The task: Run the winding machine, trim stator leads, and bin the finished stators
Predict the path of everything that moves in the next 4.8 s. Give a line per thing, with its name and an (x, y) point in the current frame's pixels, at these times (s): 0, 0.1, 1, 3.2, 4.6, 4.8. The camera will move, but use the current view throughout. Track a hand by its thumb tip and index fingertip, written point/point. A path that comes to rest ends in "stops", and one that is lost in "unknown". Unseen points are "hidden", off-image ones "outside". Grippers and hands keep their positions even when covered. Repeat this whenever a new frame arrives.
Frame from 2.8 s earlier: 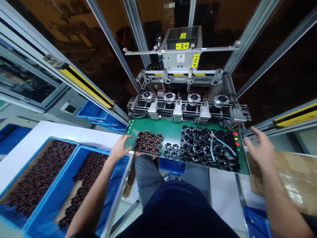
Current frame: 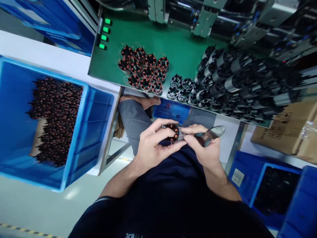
blue-handled cutting pliers: (210, 135) (205, 135) (212, 129) hidden (200, 132) (188, 121)
copper-wound stator: (172, 134) (171, 134) (168, 130) (30, 130) hidden hidden
copper-wound stator: (124, 64) (124, 64) (124, 64) (124, 64) (159, 125) (158, 118)
left hand: (186, 143)/(176, 141) (183, 142)/(176, 140) (170, 133)/(169, 134) (19, 122)/(30, 124) (172, 138)/(165, 128) (168, 130)/(160, 127)
right hand: (182, 137)/(181, 133) (179, 137)/(179, 135) (190, 138)/(191, 139) unknown

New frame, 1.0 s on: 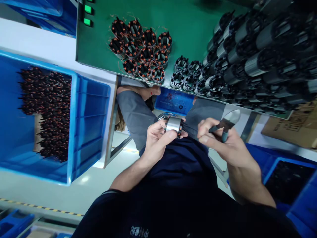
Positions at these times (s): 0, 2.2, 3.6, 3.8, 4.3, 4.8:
blue-handled cutting pliers: (226, 124) hidden (215, 131) (197, 115) (223, 111) (182, 134)
copper-wound stator: (173, 126) (25, 126) hidden hidden hidden hidden
copper-wound stator: (116, 46) (116, 46) (162, 122) (161, 112) (165, 115) (167, 117)
left hand: (177, 130)/(174, 131) (10, 119)/(24, 120) (179, 138)/(170, 125) (174, 127)/(164, 123) (166, 119)/(166, 124) (172, 126)/(172, 122)

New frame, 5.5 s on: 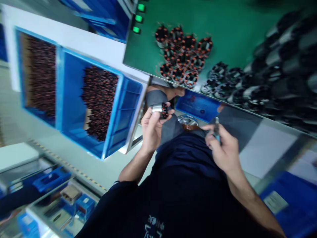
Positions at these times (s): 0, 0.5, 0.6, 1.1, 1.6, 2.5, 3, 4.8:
blue-handled cutting pliers: (217, 130) (207, 133) (205, 133) (198, 135) (195, 145) (263, 152) (270, 148) hidden
copper-wound stator: (160, 110) (85, 117) (91, 114) (87, 112) hidden hidden hidden hidden
copper-wound stator: (161, 35) (161, 35) (161, 35) (161, 35) (158, 40) (195, 138) (196, 131) (72, 111)
left hand: (160, 111)/(163, 109) (79, 113)/(80, 116) (86, 112)/(86, 113) (80, 110)/(72, 105) (162, 53)/(165, 37) (204, 148)/(202, 139) (205, 152)/(189, 140) (80, 113)/(85, 112)

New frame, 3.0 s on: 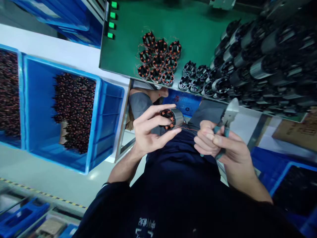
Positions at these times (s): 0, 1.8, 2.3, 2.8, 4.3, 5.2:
blue-handled cutting pliers: (226, 121) hidden hidden hidden (214, 132) (216, 124)
copper-wound stator: (172, 119) (41, 122) (55, 134) (58, 131) hidden hidden
copper-wound stator: (144, 71) (144, 71) (144, 71) (144, 71) (168, 122) (165, 112)
left hand: (184, 137)/(170, 130) (51, 123)/(58, 122) (50, 127)/(62, 130) (52, 126)/(64, 126) (185, 137)/(173, 123) (168, 118)/(170, 119)

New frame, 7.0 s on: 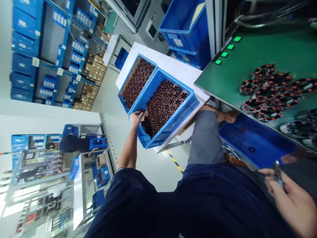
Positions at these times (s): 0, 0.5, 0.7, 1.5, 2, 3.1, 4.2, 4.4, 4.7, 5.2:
blue-handled cutting pliers: (278, 175) (263, 173) (250, 169) (313, 207) outside (284, 193) (291, 181) (285, 178) (268, 173) (249, 167)
copper-wound stator: (249, 87) (249, 87) (249, 87) (257, 122) (280, 170) (283, 161) (141, 115) (137, 113) (141, 118) (143, 117)
left hand: (143, 113)/(142, 113) (145, 112)/(143, 108) (167, 100)/(164, 90) (271, 135)/(248, 125) (290, 193)/(281, 172) (293, 177)/(266, 165) unknown
right hand: (264, 173)/(259, 172) (249, 173)/(246, 170) (242, 169)/(238, 167) (287, 191)/(276, 176) (283, 183)/(288, 183) (267, 188)/(267, 190) (271, 179)/(268, 178) unknown

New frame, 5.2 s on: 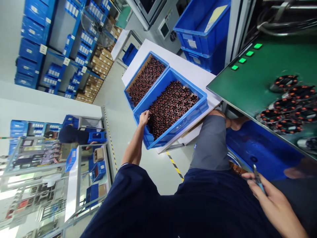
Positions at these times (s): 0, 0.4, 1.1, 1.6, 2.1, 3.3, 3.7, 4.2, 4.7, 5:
blue-handled cutting pliers: (258, 179) (260, 185) (314, 225) outside outside outside outside (303, 205) (276, 195) (262, 190)
copper-wound stator: (284, 83) (284, 83) (289, 109) outside (304, 178) outside (184, 115) (144, 116) (147, 112) hidden
left hand: (150, 111)/(151, 115) (194, 98)/(191, 88) (298, 123)/(268, 113) outside (301, 196)/(284, 180) outside/(300, 189) (183, 120)/(180, 118) (148, 115)/(146, 115) (150, 112)/(147, 106) (227, 113)/(230, 98)
right hand: (248, 179)/(242, 176) (252, 184)/(245, 178) (286, 205)/(275, 196) outside outside (294, 207)/(283, 200) (300, 203)/(289, 195) unknown

